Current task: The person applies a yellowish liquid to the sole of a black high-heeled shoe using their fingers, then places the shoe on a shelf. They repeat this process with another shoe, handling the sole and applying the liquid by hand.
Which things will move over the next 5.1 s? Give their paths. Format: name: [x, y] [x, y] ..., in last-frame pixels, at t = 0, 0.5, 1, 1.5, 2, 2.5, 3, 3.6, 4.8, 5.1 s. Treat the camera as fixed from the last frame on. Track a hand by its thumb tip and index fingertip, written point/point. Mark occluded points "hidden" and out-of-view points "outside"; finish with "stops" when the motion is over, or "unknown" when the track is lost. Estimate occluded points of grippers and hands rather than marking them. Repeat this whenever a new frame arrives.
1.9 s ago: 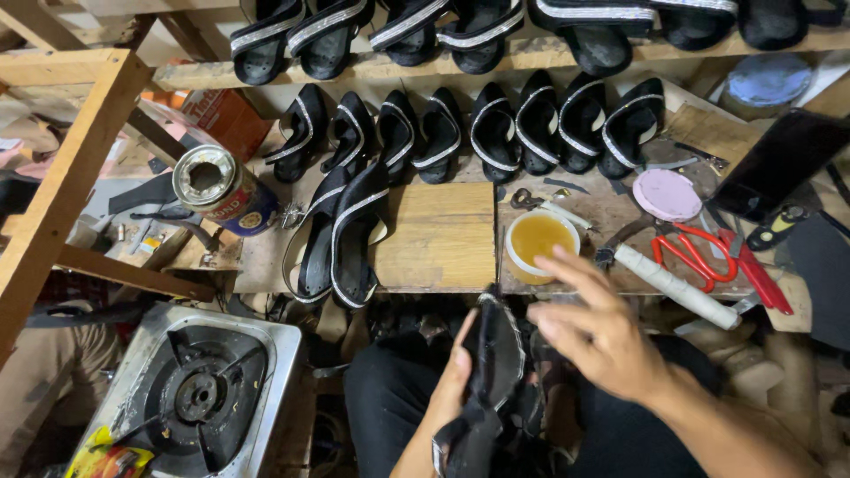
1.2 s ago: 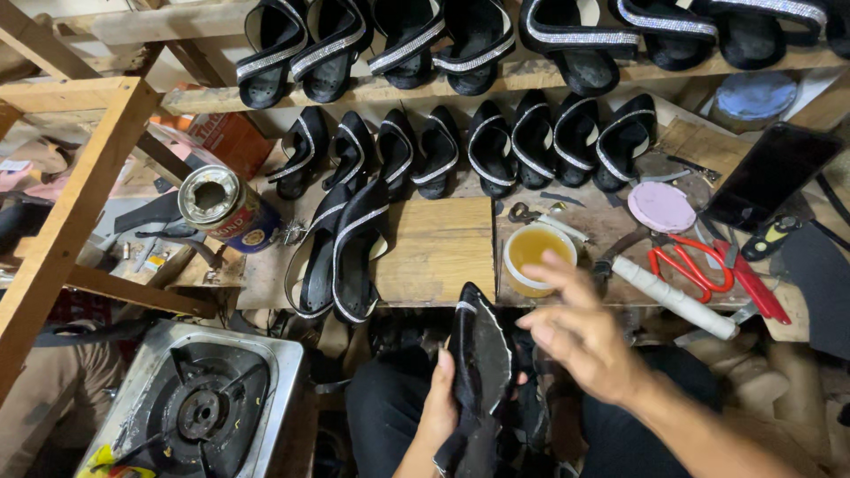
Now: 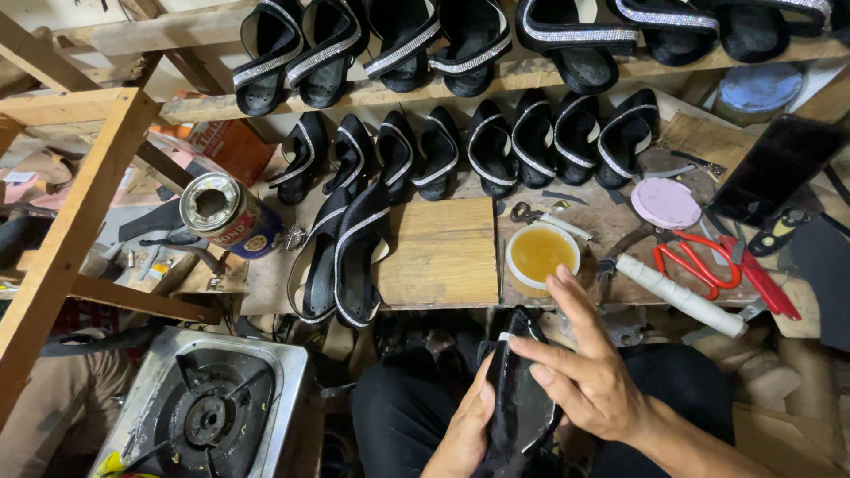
black slingback shoe with rhinestone strap: [518, 401] [487, 385] [502, 399] [500, 403] [512, 405] [503, 399] [497, 383] [464, 349] [492, 395] [502, 393]
left hand: [483, 386]/[510, 346] [450, 375]/[487, 341] [467, 394]/[494, 343] [474, 400]/[499, 348] [484, 409]/[513, 352] [475, 388]/[503, 348] [469, 365]/[503, 348] [418, 365]/[455, 325] [461, 368]/[494, 357] [473, 367]/[496, 345]
right hand: [539, 372]/[516, 345] [531, 292]/[543, 254] [527, 368]/[509, 326] [519, 379]/[499, 351] [538, 359]/[513, 330] [520, 384]/[498, 354] [518, 405]/[498, 379] [546, 407]/[540, 342] [544, 304]/[552, 311] [517, 431]/[496, 377]

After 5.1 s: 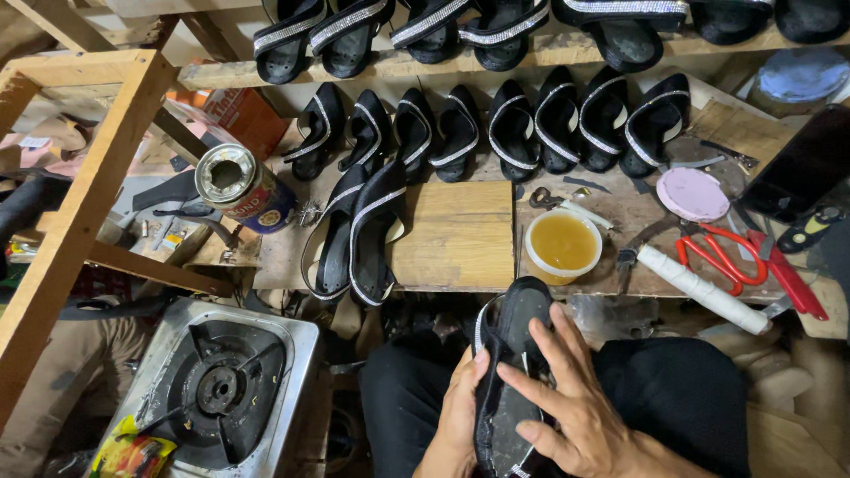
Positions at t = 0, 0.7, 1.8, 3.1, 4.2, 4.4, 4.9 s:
black slingback shoe with rhinestone strap: [511, 378] [517, 384] [483, 367] [490, 360] [503, 359] [502, 361] [511, 362]
left hand: [483, 352]/[507, 331] [491, 345]/[514, 329] [449, 325]/[481, 323] [455, 315]/[498, 319] [474, 308]/[496, 304] [477, 309]/[504, 308] [486, 311]/[504, 315]
right hand: [527, 417]/[507, 363] [538, 399]/[517, 363] [557, 276]/[570, 282] [540, 284]/[550, 247] [520, 429]/[496, 396] [517, 445]/[493, 417] [518, 460]/[497, 436]

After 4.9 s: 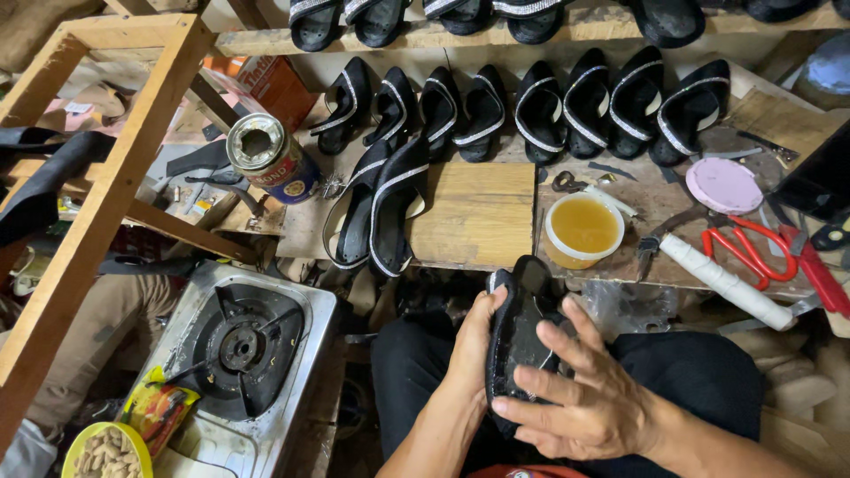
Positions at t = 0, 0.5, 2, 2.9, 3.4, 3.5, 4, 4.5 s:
black slingback shoe with rhinestone strap: [522, 343] [521, 339] [527, 302] [517, 321] [512, 338] [514, 340] [527, 346] [532, 348]
left hand: [500, 291]/[518, 297] [499, 293]/[511, 295] [502, 272]/[525, 251] [492, 294]/[514, 267] [482, 309]/[509, 290] [484, 312]/[512, 293] [505, 321]/[531, 298] [508, 329]/[534, 305]
right hand: [523, 434]/[504, 409] [522, 445]/[506, 424] [578, 261]/[595, 228] [576, 257]/[592, 223] [587, 246]/[598, 242] [592, 258]/[593, 258] [556, 331]/[541, 273] [559, 331]/[538, 305]

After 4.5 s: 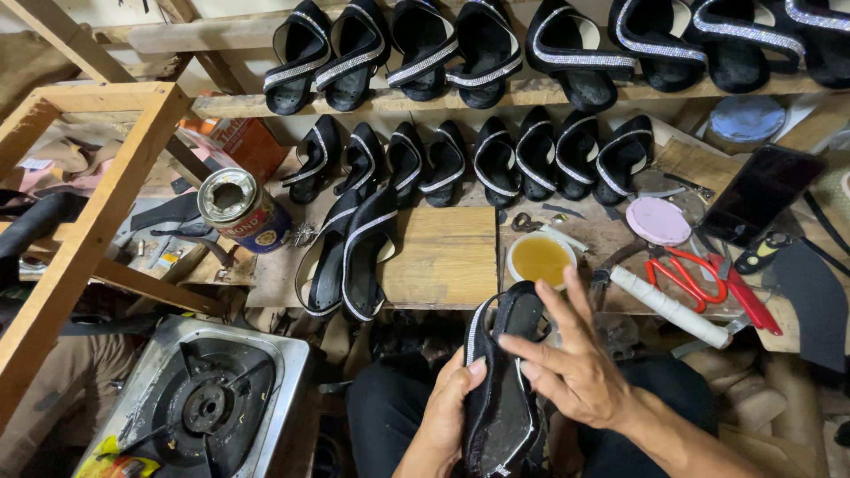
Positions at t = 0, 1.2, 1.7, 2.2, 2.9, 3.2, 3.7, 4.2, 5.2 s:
black slingback shoe with rhinestone strap: [505, 382] [464, 333] [516, 327] [529, 368] [525, 396] [492, 351] [479, 328] [486, 323] [483, 342]
left hand: [481, 365]/[504, 339] [432, 339]/[443, 304] [403, 341]/[416, 313] [369, 352]/[418, 369] [452, 377]/[525, 394] [443, 368]/[492, 356] [436, 352]/[479, 331] [447, 348]/[487, 329] [437, 356]/[483, 343]
right hand: [529, 363]/[507, 339] [532, 397]/[520, 335] [597, 355]/[594, 282] [623, 348]/[588, 282] [580, 332]/[545, 302] [542, 289]/[547, 256] [534, 349]/[518, 329] [503, 379]/[489, 349] [525, 320]/[521, 294]

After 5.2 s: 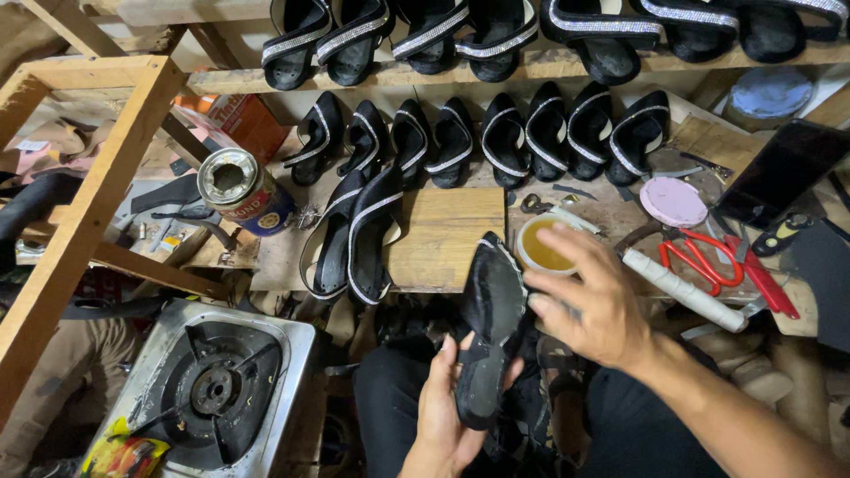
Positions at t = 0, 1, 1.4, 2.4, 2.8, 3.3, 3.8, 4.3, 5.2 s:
black slingback shoe with rhinestone strap: [490, 325] [492, 302] [491, 301] [495, 298] [499, 305] [507, 305] [507, 306] [515, 318] [482, 325]
left hand: [444, 340]/[490, 327] [449, 329]/[491, 305] [448, 327]/[490, 305] [451, 321]/[496, 297] [455, 321]/[500, 300] [458, 319]/[504, 302] [457, 326]/[505, 303] [465, 339]/[513, 317] [439, 347]/[483, 323]
right hand: [534, 304]/[530, 277] [504, 375]/[485, 342] [505, 390]/[486, 360] [510, 409]/[490, 362] [516, 405]/[490, 372] [520, 424]/[495, 395] [524, 400]/[505, 361] [530, 376]/[515, 346] [535, 301]/[541, 277]

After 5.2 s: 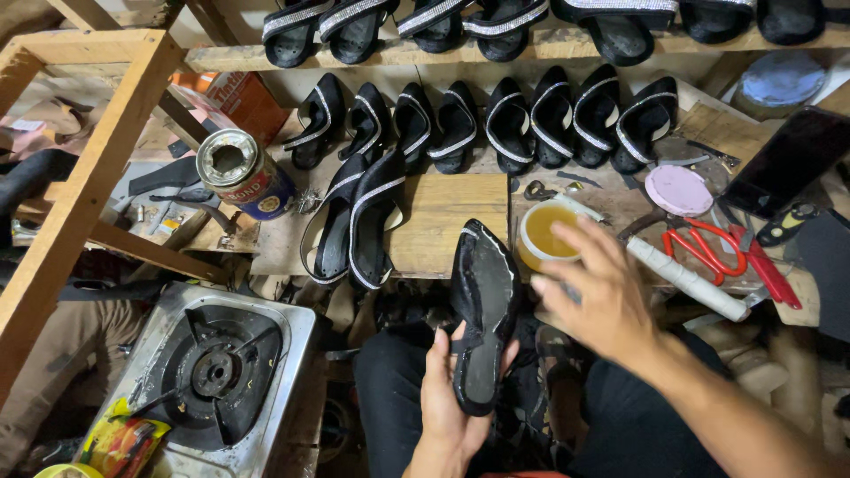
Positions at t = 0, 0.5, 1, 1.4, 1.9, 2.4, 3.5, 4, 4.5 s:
black slingback shoe with rhinestone strap: [483, 312] [483, 319] [498, 321] [505, 309] [491, 290] [472, 269] hidden hidden hidden
left hand: [440, 333]/[484, 310] [437, 335]/[482, 314] [450, 333]/[501, 323] [456, 319]/[503, 308] [443, 313]/[487, 290] [442, 309]/[478, 274] [463, 259]/[461, 238] [462, 272]/[461, 253] [461, 277]/[461, 258]
right hand: [537, 288]/[544, 265] [553, 284]/[544, 273] [541, 317]/[517, 293] [522, 347]/[508, 310] [511, 390]/[496, 354] [535, 360]/[526, 301] unknown

